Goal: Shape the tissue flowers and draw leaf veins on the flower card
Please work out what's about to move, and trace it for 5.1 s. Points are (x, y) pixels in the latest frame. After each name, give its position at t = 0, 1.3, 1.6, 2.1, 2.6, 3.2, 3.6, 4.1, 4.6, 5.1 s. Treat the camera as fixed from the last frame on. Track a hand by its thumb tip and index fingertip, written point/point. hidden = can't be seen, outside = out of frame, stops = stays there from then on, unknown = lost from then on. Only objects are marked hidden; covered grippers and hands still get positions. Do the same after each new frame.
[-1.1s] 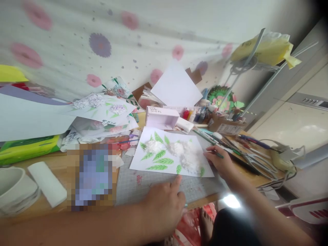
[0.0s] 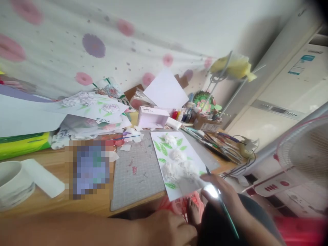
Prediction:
white card with tissue flowers and green leaves: (177, 163) (164, 152) stops
dark green marker pen: (223, 205) (197, 155) (192, 154) (191, 159) (191, 161) (192, 159) (190, 159) (189, 161) (191, 163) (192, 160)
green pen cap: hidden hidden (174, 191) (172, 185) stops
left hand: outside/(189, 241) (184, 198)/(177, 199) (176, 193)/(169, 192) (173, 184)/(169, 184) (173, 183)/(169, 188) (173, 183)/(168, 188) (173, 184)/(168, 188) (173, 186)/(168, 189) stops
right hand: (205, 197)/(201, 185) (180, 158)/(184, 160) (178, 154)/(182, 157) (176, 163)/(181, 165) (176, 166)/(181, 168) (177, 163)/(182, 166) (175, 163)/(180, 165) (174, 164)/(178, 167) (175, 167)/(180, 169) (177, 164)/(183, 167)

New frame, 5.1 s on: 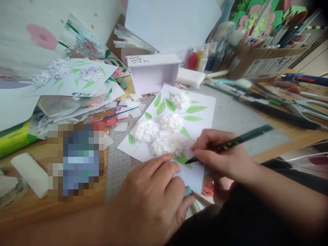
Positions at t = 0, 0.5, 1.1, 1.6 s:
green pen cap: (188, 191) (192, 203) (194, 211) (194, 210)
left hand: (189, 195)/(177, 196) (196, 210)/(182, 207) (197, 218)/(183, 212) (196, 215)/(184, 210)

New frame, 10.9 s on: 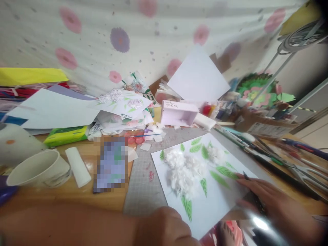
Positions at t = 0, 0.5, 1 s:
dark green marker pen: (255, 195) (261, 197) (249, 207)
right hand: (241, 199)/(235, 183) (243, 200)/(240, 180) (229, 198)/(237, 179)

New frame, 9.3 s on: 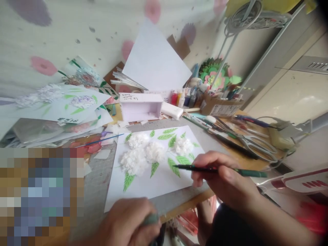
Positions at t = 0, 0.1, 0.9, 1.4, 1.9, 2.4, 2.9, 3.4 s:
white card with tissue flowers and green leaves: (156, 163) (156, 163) (156, 163) (156, 163) (163, 162) (164, 161) (182, 183) (192, 175)
dark green marker pen: (220, 170) (217, 183) (183, 217) (254, 219) (185, 214) (172, 223) (232, 242) (250, 190)
green pen cap: (150, 220) (151, 204) (154, 222) hidden hidden hidden hidden hidden
left hand: (158, 220)/(153, 229) (158, 211)/(153, 224) (162, 238)/(154, 235) outside/(157, 214) (128, 242)/(122, 209) (122, 236)/(119, 209) outside/(112, 239) outside
right hand: (217, 165)/(202, 164) (210, 177)/(194, 177) (176, 205)/(182, 221) (204, 201)/(194, 199) (177, 217)/(170, 184) (168, 227)/(164, 188) (215, 233)/(198, 211) (235, 186)/(223, 165)

